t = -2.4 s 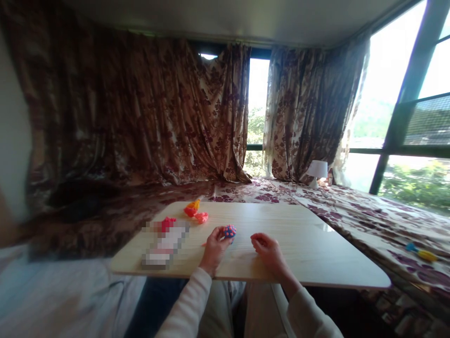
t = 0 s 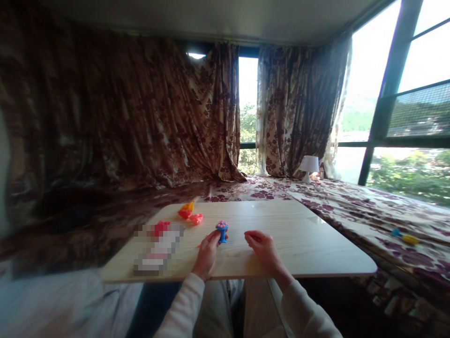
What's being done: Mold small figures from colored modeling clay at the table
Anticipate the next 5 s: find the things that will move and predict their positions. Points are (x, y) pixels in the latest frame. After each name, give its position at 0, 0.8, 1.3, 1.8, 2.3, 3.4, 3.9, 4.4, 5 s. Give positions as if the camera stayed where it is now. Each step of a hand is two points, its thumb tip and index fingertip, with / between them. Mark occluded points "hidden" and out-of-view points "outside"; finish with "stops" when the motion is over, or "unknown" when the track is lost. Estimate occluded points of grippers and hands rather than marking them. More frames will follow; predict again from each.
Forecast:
left hand: (221, 231)/(226, 230) (227, 234)/(233, 235) (232, 237)/(235, 235) (233, 237)/(235, 234) (232, 237)/(235, 232) stops
right hand: (245, 235)/(243, 236) (238, 233)/(235, 233) (237, 233)/(235, 235) (236, 235)/(232, 235) (236, 235)/(235, 239) (237, 238)/(231, 233) (236, 241)/(227, 233) (235, 243)/(226, 232) (234, 240)/(231, 240)

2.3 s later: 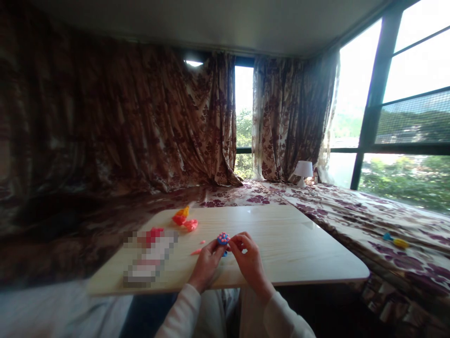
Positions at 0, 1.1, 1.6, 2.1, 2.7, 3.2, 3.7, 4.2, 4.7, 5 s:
right hand: (231, 242)/(230, 246) (232, 245)/(226, 240) (231, 249)/(221, 240) (230, 251)/(220, 239) (229, 247)/(226, 247) (230, 247)/(227, 248) (230, 246)/(229, 248) (230, 248)/(225, 243) (230, 246)/(225, 245) (232, 247)/(228, 249)

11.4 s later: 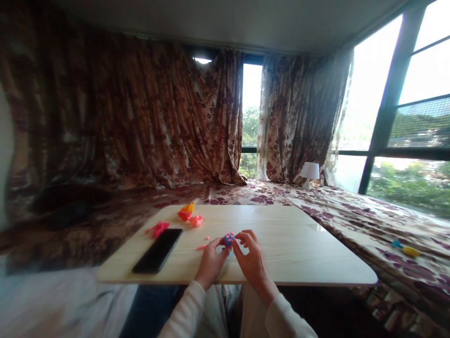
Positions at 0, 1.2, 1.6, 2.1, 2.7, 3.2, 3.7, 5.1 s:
left hand: (230, 245)/(232, 240) (173, 241)/(172, 236) (157, 239)/(158, 237) (221, 239)/(224, 236) (229, 240)/(233, 237) (229, 241)/(233, 239) (227, 242)/(231, 242) (222, 242)/(228, 237)
right hand: (236, 242)/(234, 240) (231, 246)/(231, 252) (231, 245)/(232, 253) (232, 246)/(231, 251) (232, 249)/(231, 252) (232, 250)/(231, 253) stops

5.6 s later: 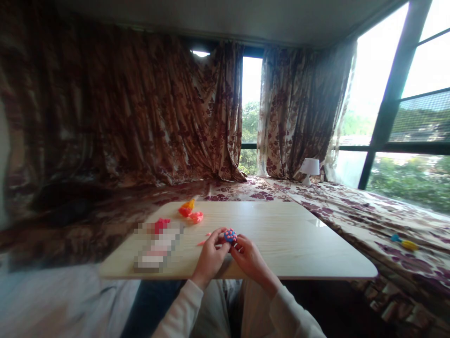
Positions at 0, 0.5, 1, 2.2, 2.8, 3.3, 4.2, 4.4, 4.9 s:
right hand: (231, 247)/(228, 251) (234, 240)/(232, 243) (234, 242)/(231, 242) (237, 246)/(226, 236) (234, 241)/(230, 240) stops

